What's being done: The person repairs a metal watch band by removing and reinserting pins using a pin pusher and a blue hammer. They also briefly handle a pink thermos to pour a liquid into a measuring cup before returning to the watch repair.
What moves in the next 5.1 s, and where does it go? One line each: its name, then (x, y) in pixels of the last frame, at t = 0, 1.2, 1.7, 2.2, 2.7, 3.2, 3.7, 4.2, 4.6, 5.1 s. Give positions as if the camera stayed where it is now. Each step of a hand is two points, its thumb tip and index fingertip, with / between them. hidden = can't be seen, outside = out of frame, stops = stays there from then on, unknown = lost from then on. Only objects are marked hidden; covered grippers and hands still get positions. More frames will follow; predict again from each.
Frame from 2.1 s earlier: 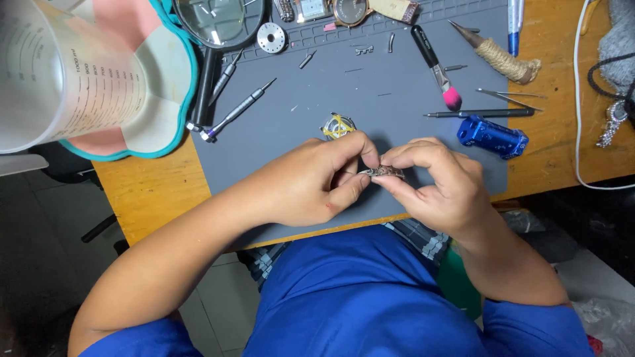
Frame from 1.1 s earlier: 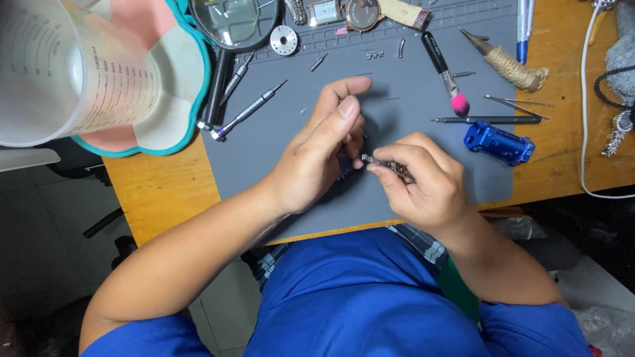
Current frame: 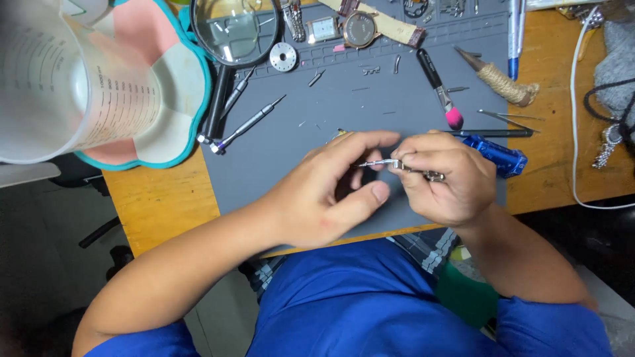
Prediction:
silver metal watch band half: (371, 164) hidden (356, 124) (370, 142) (346, 140) (345, 153) (347, 156) (357, 154) (369, 155) (351, 157)
silver metal watch band half: (421, 172) (399, 161) (415, 146) (387, 148) (379, 148) (380, 148) (376, 143) (379, 153) (384, 146) (385, 148)
left hand: (380, 179)/(396, 141) (366, 140)/(373, 127) (356, 125)/(372, 131) (370, 139)/(367, 134) (357, 134)/(365, 137) (355, 136)/(353, 153) (357, 135)/(356, 154) (365, 153)/(366, 154) (374, 154)/(365, 151) (371, 161)/(373, 162)
right hand: (393, 165)/(406, 163) (378, 160)/(391, 151) (387, 141)/(400, 137) (380, 149)/(392, 149) (382, 151)/(387, 143) (379, 152)/(389, 143) (373, 148)/(381, 138) (380, 157)/(386, 148) (380, 164)/(386, 157) (384, 171)/(388, 165)

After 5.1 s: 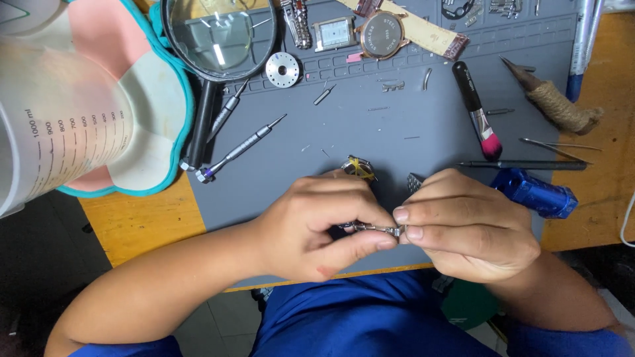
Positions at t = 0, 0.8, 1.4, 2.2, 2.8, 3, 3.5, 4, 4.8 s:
silver metal watch band half: (363, 227) (369, 218) (380, 211) (339, 231) (393, 236) (401, 243) (404, 270) (405, 277) (405, 291)
silver metal watch band half: (409, 206) (406, 217) (405, 222) (399, 250) (407, 244) (411, 247) (410, 267) (408, 272) (406, 285)
left hand: (390, 240)/(392, 234) (386, 244)/(383, 227) (393, 229)/(384, 206) (386, 234)/(397, 195) (397, 250)/(404, 218) (400, 254)/(412, 228) (404, 266)/(410, 260) (408, 273)/(414, 271) (402, 292)/(407, 289)
right hand: (405, 235)/(411, 232) (403, 244)/(407, 237) (402, 228)/(413, 222) (405, 234)/(411, 236) (411, 241)/(413, 250) (414, 248)/(416, 257) (416, 263)/(417, 267) (411, 271)/(415, 273) (410, 287)/(412, 275)

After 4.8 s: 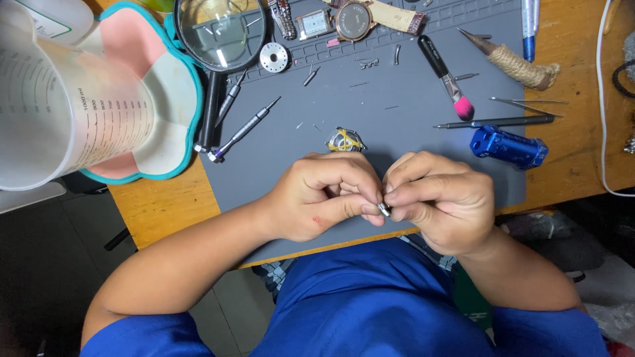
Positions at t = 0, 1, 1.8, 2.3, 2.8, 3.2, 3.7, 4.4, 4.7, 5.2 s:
silver metal watch band half: (381, 207) (381, 199) (378, 189) (388, 194) (379, 186) (374, 175) (370, 160) (367, 153) stops
silver metal watch band half: (386, 211) (385, 202) (386, 193) (406, 179) (397, 173) (393, 171) (391, 170) (381, 162) stops
thin metal band pin: (391, 107) (391, 107) (391, 107) (391, 107) (395, 119) (399, 130) (404, 148) (381, 152) stops
left hand: (379, 209)/(382, 205) (379, 196)/(385, 195) (375, 184)/(379, 185) (383, 191)/(385, 191) (375, 184)/(377, 184) (366, 174)/(369, 173) (361, 158)/(365, 155) (358, 152)/(362, 150) stops
right hand: (389, 211)/(391, 203) (387, 200)/(390, 196) (385, 192)/(388, 185) (461, 121)/(461, 105) (394, 118)/(397, 105) (398, 114)/(406, 113) (407, 141)/(406, 140) (392, 145)/(392, 144) stops

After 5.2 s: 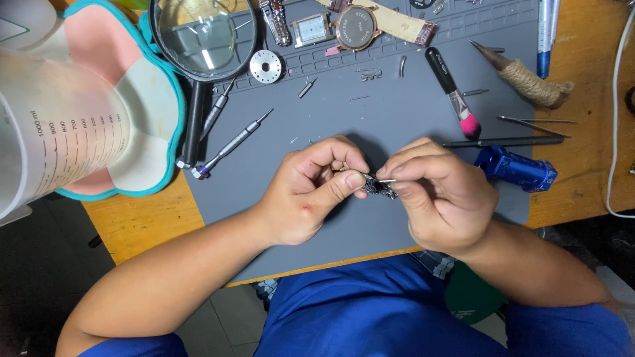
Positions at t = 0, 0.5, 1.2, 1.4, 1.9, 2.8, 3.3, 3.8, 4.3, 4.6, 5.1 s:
silver metal watch band half: (368, 180) (365, 175) (364, 173) (365, 176) (370, 189) (371, 198) (368, 206) (368, 207) (359, 195) (343, 185) (346, 177)
silver metal watch band half: (384, 189) (374, 186) (371, 185) (370, 187) (374, 196) (374, 204) (372, 201) (376, 202) (369, 194) (350, 182) (347, 153)
thin metal band pin: (387, 180) (379, 175) (375, 174) (375, 179) (379, 189) (377, 200) (382, 210) (382, 213) (380, 208) (359, 200) (363, 191)
left hand: (359, 177)/(363, 173) (358, 177)/(362, 173) (357, 176)/(362, 172) (358, 177)/(362, 174) (360, 188)/(367, 184) (362, 194)/(374, 187) (361, 197)/(377, 194) (367, 199)/(379, 188) (369, 209)/(360, 184) (352, 199)/(339, 175) (349, 188)/(345, 165)
right hand: (398, 177)/(398, 174) (389, 179)/(393, 174) (385, 182)/(389, 178) (388, 188)/(387, 181) (388, 196)/(390, 187) (390, 207)/(392, 199) (386, 222)/(379, 181) (384, 224)/(375, 191) (382, 218)/(375, 184) (360, 212)/(356, 175) (368, 203)/(365, 170)

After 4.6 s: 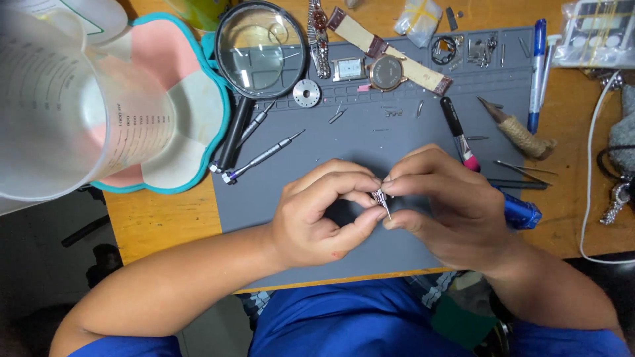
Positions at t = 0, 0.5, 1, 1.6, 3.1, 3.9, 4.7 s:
silver metal watch band half: (377, 196) (380, 190) (381, 191) (385, 175) (379, 178) (384, 191) (386, 195)
silver metal watch band half: (383, 194) (380, 171) (381, 170) (391, 173) (391, 179) (393, 193) (390, 200)
thin metal band pin: (387, 211) (388, 204) (388, 207) (389, 181) (387, 189) (389, 202) (389, 208)
left hand: (383, 210)/(376, 187) (381, 199)/(380, 180) (383, 200)/(381, 181) (378, 201)/(382, 162) (387, 205)/(390, 166) (392, 215)/(394, 178) (390, 222)/(394, 177)
right hand: (389, 221)/(388, 190) (392, 215)/(393, 186) (392, 218)/(395, 189) (393, 187)/(394, 161) (398, 187)/(398, 172) (402, 196)/(402, 183) (393, 204)/(401, 193)

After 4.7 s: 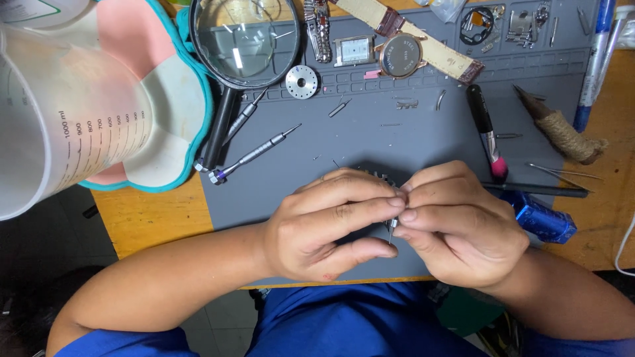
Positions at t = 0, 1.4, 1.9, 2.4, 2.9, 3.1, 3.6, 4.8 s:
silver metal watch band half: (388, 223) (382, 231) (389, 224) (397, 220) (397, 224) (389, 221) (392, 222) (386, 206)
silver metal watch band half: (394, 222) (390, 229) (400, 220) (400, 201) (401, 202) (400, 200) (400, 200) (408, 198)
thin metal band pin: (391, 235) (385, 235) (393, 231) (398, 224) (400, 227) (396, 226) (397, 228) (383, 211)
left hand: (391, 255)/(398, 204) (388, 251)/(397, 211) (381, 227)/(397, 207) (381, 220)/(394, 212) (385, 227)/(397, 213) (383, 222)/(389, 210) (379, 221)/(389, 216) (376, 218)/(394, 191)
right hand: (397, 226)/(408, 215) (396, 232)/(403, 217) (405, 223)/(418, 212) (403, 228)/(409, 216) (406, 231)/(411, 223) (403, 231)/(408, 225) (408, 238)/(411, 228) (385, 213)/(394, 208)

